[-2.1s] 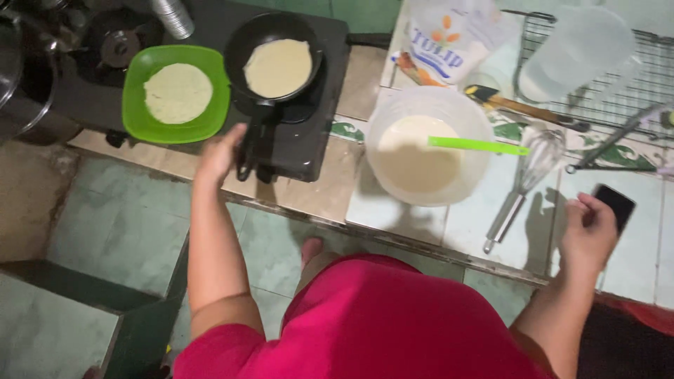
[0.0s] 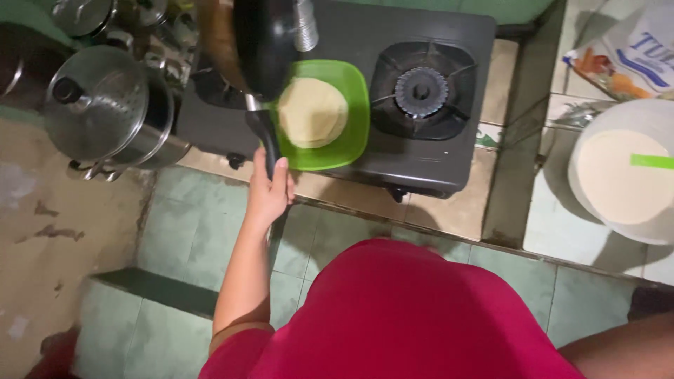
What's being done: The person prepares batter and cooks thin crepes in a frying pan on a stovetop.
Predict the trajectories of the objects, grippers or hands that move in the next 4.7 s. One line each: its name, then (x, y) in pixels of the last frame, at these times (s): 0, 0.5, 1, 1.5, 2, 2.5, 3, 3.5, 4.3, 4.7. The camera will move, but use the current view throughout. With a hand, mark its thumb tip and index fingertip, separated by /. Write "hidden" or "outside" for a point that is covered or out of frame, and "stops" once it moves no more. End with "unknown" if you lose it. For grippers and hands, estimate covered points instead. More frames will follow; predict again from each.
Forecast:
black frying pan: (251, 44) (446, 43) (502, 77) (512, 84) (489, 72) (499, 52) (511, 49) (525, 65) (531, 61) (527, 65)
green plastic ladle: (653, 161) (653, 161) outside outside outside outside outside outside outside outside
left hand: (285, 160)/(278, 151) (403, 162)/(408, 159) (459, 189)/(462, 189) (464, 197)/(462, 199) (460, 162)/(464, 165) (463, 153)/(464, 150) (467, 160)/(469, 150) (473, 166)/(475, 167) (464, 154)/(464, 163) (455, 151)/(454, 162)

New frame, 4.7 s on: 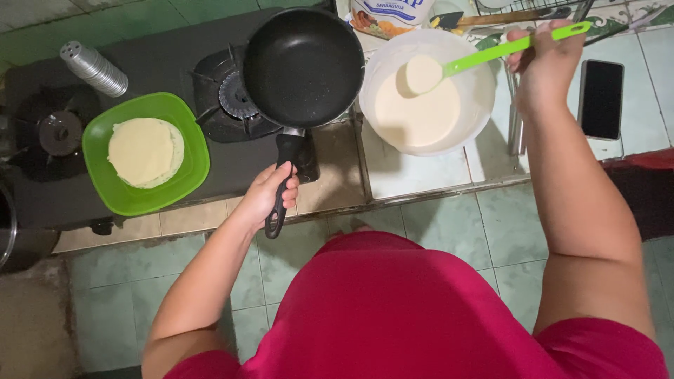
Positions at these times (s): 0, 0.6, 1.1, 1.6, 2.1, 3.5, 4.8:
black frying pan: (303, 69) (310, 69) (320, 70) (292, 62) (276, 59) (292, 41) (250, 55)
green plastic ladle: (493, 53) (484, 22) (361, 22) (332, 12) (342, 31) outside (327, 43)
left hand: (287, 164)/(293, 173) (294, 165)/(298, 173) (300, 167)/(306, 177) (277, 164)/(277, 171) (261, 137)/(262, 149) (293, 146)/(305, 148) (251, 141)/(249, 151)
right hand: (541, 27)/(549, 24) outside outside outside (362, 10)/(372, 8) outside (348, 44)/(360, 36)

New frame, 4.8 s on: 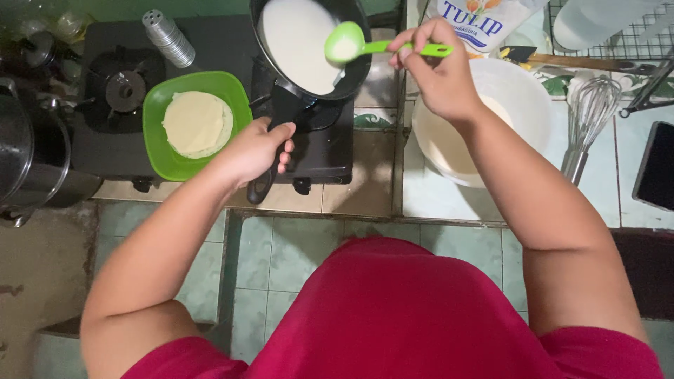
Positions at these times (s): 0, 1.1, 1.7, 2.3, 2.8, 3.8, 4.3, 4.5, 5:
black frying pan: (311, 44) (302, 91) (325, 59) (319, 33) (272, 22) (302, 75) (300, 78) (304, 80) (313, 75)
green plastic ladle: (385, 46) (374, 49) (381, 22) (509, 71) (587, 102) (548, 147) (542, 160) (542, 157) (564, 140)
left hand: (293, 125)/(289, 134) (279, 149)/(288, 155) (312, 157)/(323, 158) (325, 143)/(331, 140) (309, 137)/(306, 130) (305, 154)/(304, 159) (301, 154)/(305, 157) (300, 153)/(309, 156) (257, 154)/(305, 148)
right hand: (406, 50)/(419, 45) (398, 52)/(411, 50) (408, 32)/(425, 29) (666, 12)/(632, 24) (646, 128)/(654, 130) (574, 158)/(592, 151) (578, 172)/(585, 165) (579, 161)/(580, 159) (606, 129)/(616, 122)

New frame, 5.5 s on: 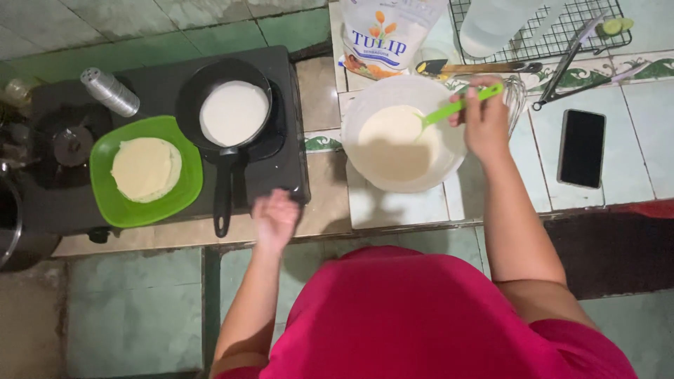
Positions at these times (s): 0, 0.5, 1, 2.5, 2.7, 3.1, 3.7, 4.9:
green plastic ladle: (451, 108) (403, 136) (402, 133) (347, 108) (349, 104) (339, 102) (331, 101) (341, 114)
metal whisk: (513, 105) (513, 105) (513, 105) (570, 174) (551, 151) (514, 137) (502, 141) (448, 143)
white paper tissue: (483, 90) (483, 90) (483, 90) (515, 108) (480, 98) (473, 128) stops
left hand: (263, 196)/(278, 189) (332, 137)/(337, 116) (328, 119)/(332, 111) (342, 111)/(342, 102) (343, 107)/(343, 98) (333, 101)/(331, 90) (323, 101)/(321, 92) (337, 116)/(336, 110)
right hand: (471, 90)/(473, 83) (421, 124)/(414, 132) (414, 134)/(408, 139) (565, 197)/(571, 211) (553, 179)/(560, 196) (508, 171)/(530, 169) (498, 172)/(502, 165) (540, 183)/(473, 170)

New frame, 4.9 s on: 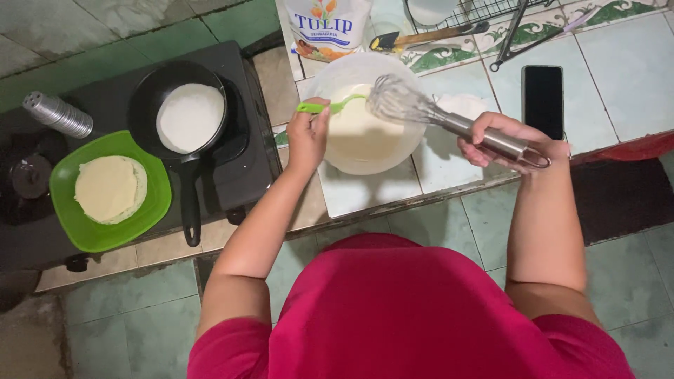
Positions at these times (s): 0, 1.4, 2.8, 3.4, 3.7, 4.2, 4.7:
green plastic ladle: (329, 107) (311, 120) (310, 117) (309, 119) (307, 118) (285, 109) (290, 114)
metal whisk: (448, 120) (464, 98) (474, 31) stops
white paper tissue: (461, 107) (461, 107) (461, 107) (461, 107) (442, 44) (464, 56) (495, 34)
left hand: (326, 110)/(323, 104) (306, 123)/(306, 119) (304, 123)/(302, 119) (305, 122)/(304, 119) (303, 121)/(302, 119) (288, 110)/(233, 94) (417, 108)/(421, 76)
right hand: (552, 147)/(477, 144) (470, 136)/(467, 130) (462, 67)/(479, 45) (405, 94)/(416, 64) (413, 77)/(411, 67) (475, 61)/(483, 52) (479, 43)/(493, 21)

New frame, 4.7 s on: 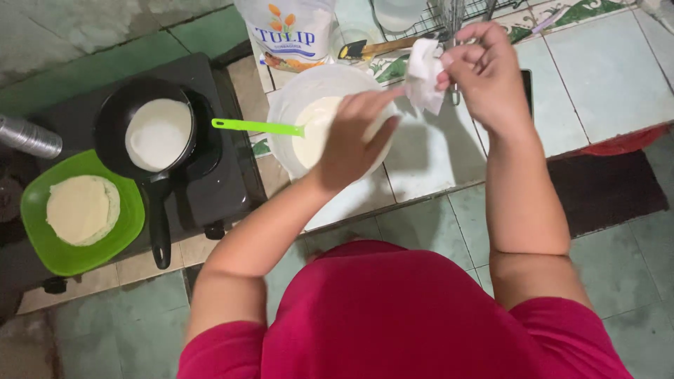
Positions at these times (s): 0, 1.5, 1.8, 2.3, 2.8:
white paper tissue: (424, 77) (445, 109) (435, 124) (437, 131) (446, 121)
left hand: (390, 124)/(391, 94) (422, 94)/(414, 77) (433, 94)/(441, 75) (436, 124)/(434, 107) (415, 130)/(433, 119)
right hand: (449, 58)/(462, 35) (454, 103)/(448, 96) (446, 116)/(443, 105) (446, 118)/(437, 118) (455, 113)/(446, 103)

